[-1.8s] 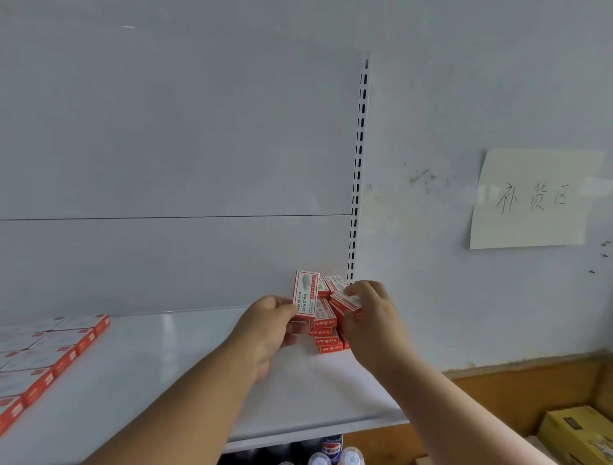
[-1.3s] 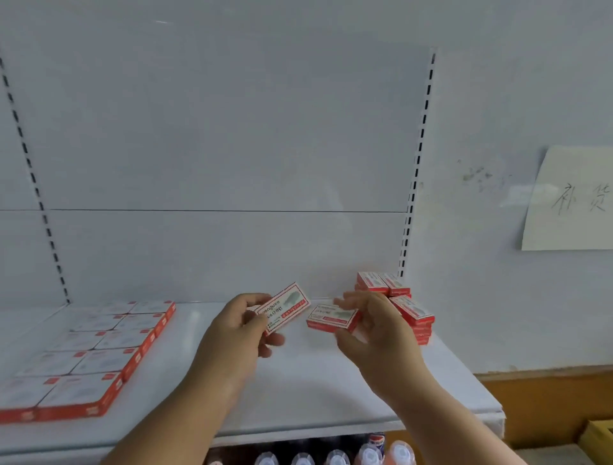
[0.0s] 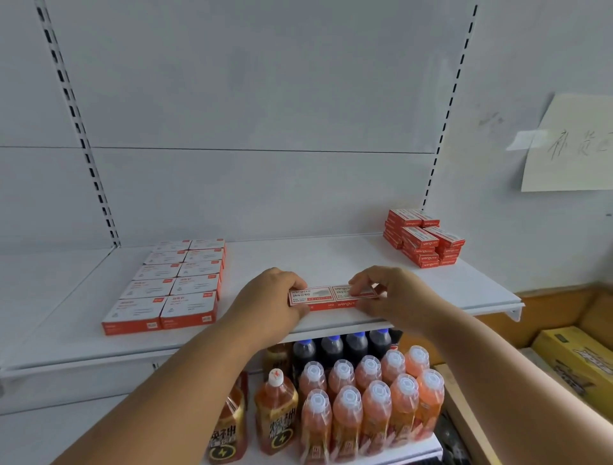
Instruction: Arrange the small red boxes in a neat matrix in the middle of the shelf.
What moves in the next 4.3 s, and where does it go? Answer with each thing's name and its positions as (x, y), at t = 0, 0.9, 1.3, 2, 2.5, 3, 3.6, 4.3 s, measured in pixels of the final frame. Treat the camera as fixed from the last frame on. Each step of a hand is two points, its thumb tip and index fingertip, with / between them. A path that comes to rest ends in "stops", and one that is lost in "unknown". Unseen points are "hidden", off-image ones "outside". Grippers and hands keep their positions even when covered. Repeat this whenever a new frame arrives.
small red staple box: (420, 237) (420, 237) (419, 235) (348, 253) (308, 281) stops
small red staple box: (445, 237) (446, 236) (440, 235) (390, 247) (342, 279) (336, 278) (336, 278) hidden
left hand: (311, 301)/(309, 277) (415, 265)/(403, 251) (427, 227)/(406, 250) (332, 244)/(343, 242) (291, 265)/(302, 269) (301, 268)/(304, 265) (303, 272)/(302, 268) (419, 237)/(402, 250)
right hand: (357, 305)/(353, 298) (449, 243)/(453, 234) (459, 239)/(460, 225) (415, 248)/(418, 236) (360, 269)/(349, 266) (350, 267)/(342, 272) (348, 266)/(341, 268) (438, 238)/(444, 229)

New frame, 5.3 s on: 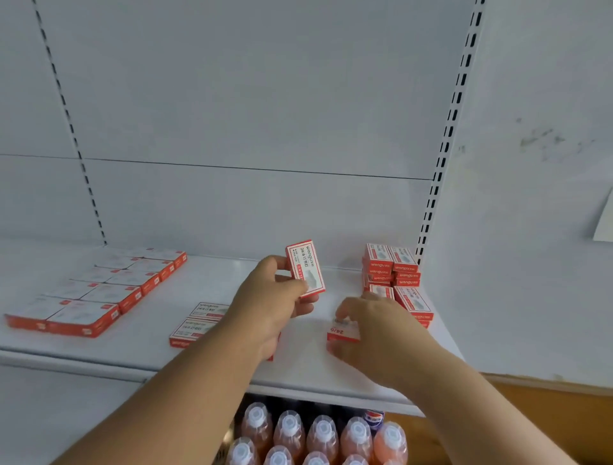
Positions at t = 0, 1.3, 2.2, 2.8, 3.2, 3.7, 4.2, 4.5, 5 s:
small red staple box: (306, 268) (206, 266) (222, 288) (226, 296) stops
small red staple box: (346, 330) (267, 251) (275, 296) (267, 301) stops
small red staple box: (380, 292) (380, 292) (380, 292) (380, 292) (382, 295) (383, 299) (322, 282) (244, 268) (241, 282)
small red staple box: (414, 302) (414, 302) (414, 302) (414, 302) (413, 301) (412, 301) (377, 278) (306, 273) (272, 285)
left hand: (305, 281)/(300, 264) (198, 264)/(209, 253) (211, 278)/(222, 275) (225, 278)/(231, 277) (292, 283)/(300, 278) (409, 319)/(378, 291) (297, 299)/(320, 268) (224, 282)/(246, 253) (225, 269)/(241, 271)
right hand: (328, 331)/(334, 308) (269, 261)/(274, 252) (284, 295)/(278, 286) (273, 288)/(274, 282) (361, 282)/(351, 290) (411, 304)/(423, 296) (395, 288)/(387, 271) (318, 274)/(314, 267) (292, 282)/(278, 282)

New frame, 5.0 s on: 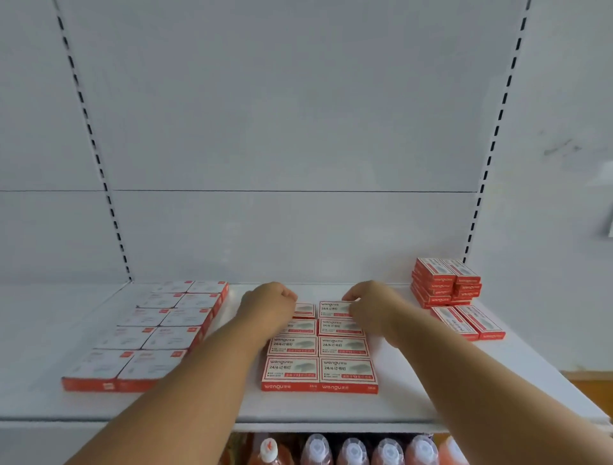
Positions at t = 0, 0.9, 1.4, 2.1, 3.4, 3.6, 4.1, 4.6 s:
small red staple box: (454, 323) (454, 323) (454, 321) (417, 312) (303, 299) (304, 299) (304, 297) (296, 298)
small red staple box: (480, 321) (480, 321) (485, 318) (453, 328) (334, 298) (334, 298) (334, 297) hidden
left hand: (284, 297)/(296, 298) (317, 290)/(300, 281) (473, 332)/(449, 310) (440, 343)/(429, 295) (284, 277)/(291, 284) (288, 277)/(289, 288) (289, 287)/(295, 285) (376, 288)/(373, 283)
right hand: (359, 305)/(341, 306) (376, 301)/(362, 290) (485, 323)/(480, 315) (463, 336)/(460, 327) (359, 294)/(346, 288) (358, 294)/(346, 287) (355, 293)/(348, 286) (415, 289)/(417, 298)

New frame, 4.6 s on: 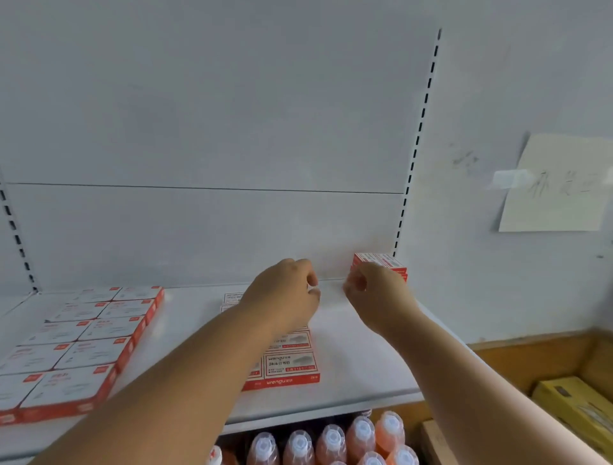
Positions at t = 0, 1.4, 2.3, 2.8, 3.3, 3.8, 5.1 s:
small red staple box: (369, 260) (367, 228) (220, 356) (240, 358) (237, 361) stops
small red staple box: (392, 264) (406, 237) (301, 343) (288, 350) (296, 354) stops
small red staple box: hidden (367, 268) (367, 268) (367, 268) (367, 268) (367, 268) (309, 267)
small red staple box: hidden hidden (391, 274) (391, 274) (391, 274) (401, 268) (372, 254)
left hand: (318, 283)/(316, 278) (365, 240)/(367, 235) (222, 337)/(215, 320) (249, 339)/(223, 341) (267, 322)/(247, 316) (378, 284)/(367, 281) (310, 261)/(306, 252)
right hand: (353, 281)/(355, 290) (419, 238)/(402, 235) (313, 325)/(310, 322) (294, 339)/(307, 334) (314, 315)/(328, 317) (402, 274)/(406, 269) (377, 258)/(374, 249)

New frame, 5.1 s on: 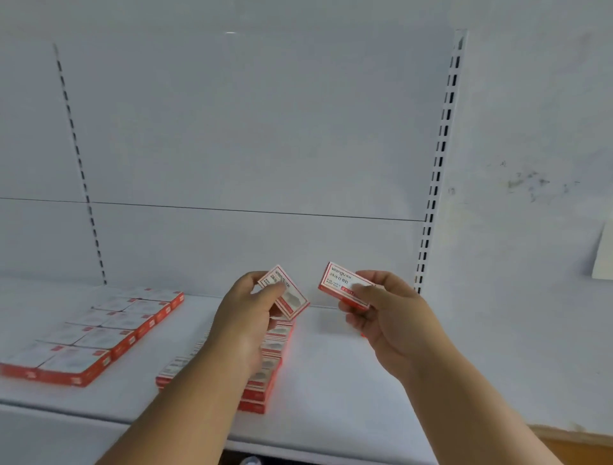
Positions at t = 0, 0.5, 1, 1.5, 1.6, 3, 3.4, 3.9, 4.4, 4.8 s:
small red staple box: (284, 291) (201, 339) (214, 345) hidden hidden (206, 348) stops
small red staple box: (347, 286) (258, 341) (246, 350) hidden hidden hidden (249, 354) stops
small red staple box: hidden (364, 307) (364, 307) (364, 307) (364, 307) (349, 284) (240, 285) (219, 326) stops
small red staple box: hidden (383, 312) (383, 312) (383, 312) (383, 312) (398, 290) (320, 291) (275, 332) (257, 335) (261, 335)
left hand: (282, 285)/(282, 275) (195, 324)/(194, 327) (209, 330)/(204, 335) (298, 316)/(297, 320) (327, 317)/(325, 321) (336, 289)/(347, 272) (231, 280)/(236, 273) (209, 312)/(215, 312) (213, 316)/(215, 319) (215, 303)/(216, 305)
right hand: (353, 291)/(352, 281) (272, 328)/(271, 324) (256, 342)/(273, 328) (353, 320)/(356, 320) (379, 323)/(382, 317) (394, 294)/(396, 285) (311, 290)/(310, 287) (276, 312)/(275, 309) (253, 324)/(276, 331) (271, 307)/(280, 326)

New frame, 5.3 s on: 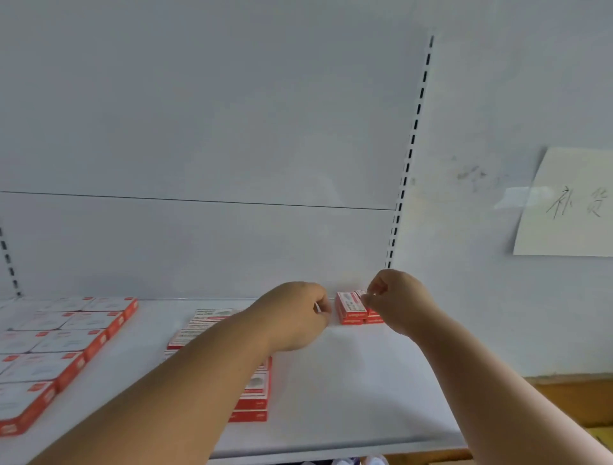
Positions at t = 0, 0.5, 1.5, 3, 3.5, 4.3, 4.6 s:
small red staple box: (351, 304) (353, 301) (250, 268) hidden (211, 320) stops
small red staple box: (373, 307) (373, 298) (307, 263) hidden hidden (253, 319) (253, 319)
small red staple box: (352, 320) (352, 320) (352, 320) (352, 320) (353, 309) (234, 282) (200, 300)
small red staple box: (374, 319) (374, 319) (374, 319) (374, 319) (368, 309) (294, 281) (267, 301)
left hand: (328, 311)/(329, 312) (357, 296)/(334, 297) (250, 272)/(248, 242) (311, 292)/(323, 284) (355, 323)/(344, 289) (228, 282)/(247, 255) (196, 292)/(204, 289)
right hand: (363, 294)/(372, 294) (375, 306)/(374, 286) (313, 268)/(312, 255) (367, 309)/(363, 288) (374, 324)/(363, 288) (298, 287)/(302, 270) (280, 294)/(269, 287)

